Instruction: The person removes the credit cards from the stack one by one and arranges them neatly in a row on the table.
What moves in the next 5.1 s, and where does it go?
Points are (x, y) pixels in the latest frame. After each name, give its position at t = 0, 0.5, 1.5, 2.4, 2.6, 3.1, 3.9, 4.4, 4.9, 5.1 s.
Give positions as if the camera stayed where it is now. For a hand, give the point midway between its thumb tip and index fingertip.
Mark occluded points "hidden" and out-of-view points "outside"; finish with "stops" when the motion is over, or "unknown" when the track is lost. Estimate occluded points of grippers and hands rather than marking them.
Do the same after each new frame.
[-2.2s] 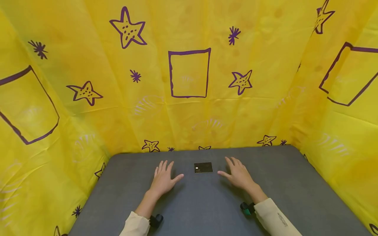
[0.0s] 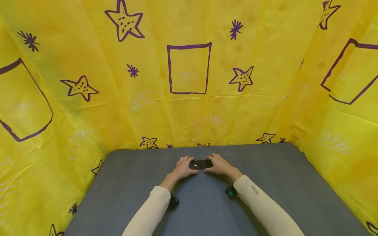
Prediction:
black credit card: (201, 165) (201, 164) (200, 165) (197, 171) (196, 173) (186, 177) (164, 185) (154, 190) (151, 193) (152, 193)
left hand: (194, 166) (195, 167) (193, 167) (190, 173) (188, 175) (177, 181) (155, 189) (145, 195) (142, 198) (142, 198)
right hand: (203, 166) (204, 166) (203, 167) (200, 173) (198, 175) (189, 180) (167, 188) (156, 193) (153, 197) (153, 198)

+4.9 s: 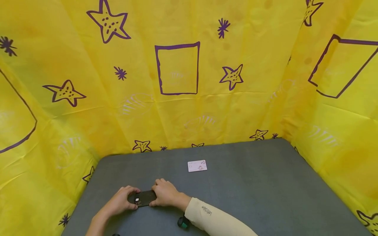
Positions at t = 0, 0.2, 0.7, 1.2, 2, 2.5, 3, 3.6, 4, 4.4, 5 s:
left hand: (136, 203) (136, 204) (135, 204) (136, 204) (136, 204) (139, 195) (144, 186) (157, 176) (168, 170) (175, 166) (187, 167)
right hand: (148, 201) (148, 202) (148, 203) (148, 204) (148, 203) (149, 197) (157, 189) (173, 177) (185, 170) (190, 165) (198, 165)

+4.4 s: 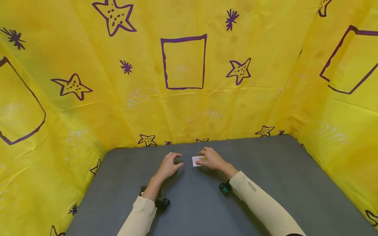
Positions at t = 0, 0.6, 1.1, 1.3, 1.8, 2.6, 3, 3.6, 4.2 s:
left hand: (180, 162) (191, 162) (194, 163) (195, 163) (195, 163) (195, 162) (194, 162) (192, 163) (189, 164)
right hand: (195, 161) (202, 161) (203, 162) (204, 163) (204, 163) (204, 162) (203, 162) (202, 163) (199, 164)

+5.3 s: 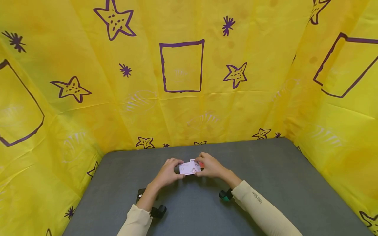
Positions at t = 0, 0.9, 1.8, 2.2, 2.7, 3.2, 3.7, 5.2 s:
pale pink patterned credit card: (190, 168) (182, 173) (173, 181) (171, 184) (170, 187) (170, 188) stops
left hand: (182, 171) (174, 176) (164, 185) (161, 188) (160, 192) (161, 194) stops
right hand: (192, 170) (185, 175) (175, 184) (174, 186) (173, 189) (173, 192) stops

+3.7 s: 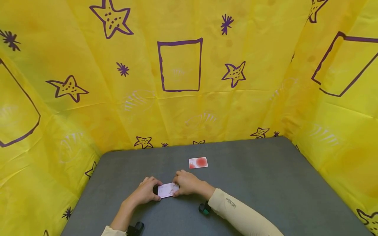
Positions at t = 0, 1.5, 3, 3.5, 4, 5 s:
left hand: (158, 196) (157, 195) (178, 167) (183, 166) (188, 165) (192, 164)
right hand: (171, 193) (170, 193) (191, 166) (198, 166) stops

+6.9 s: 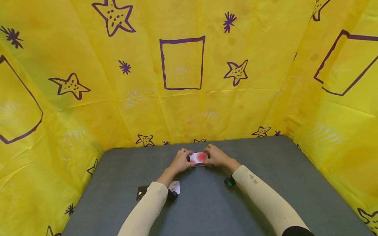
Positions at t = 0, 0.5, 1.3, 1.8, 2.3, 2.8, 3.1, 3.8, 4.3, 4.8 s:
white credit card with red spot: (199, 158) (198, 158) (198, 160) (197, 163) (195, 169) (193, 174) (192, 177) (191, 182) (190, 184) (190, 185)
left hand: (192, 160) (191, 160) (190, 163) (189, 166) (186, 172) (185, 177) (185, 181) (183, 187) (182, 188) (180, 189)
right hand: (201, 160) (201, 160) (201, 162) (200, 165) (198, 170) (196, 176) (196, 179) (194, 185) (194, 187) (193, 188)

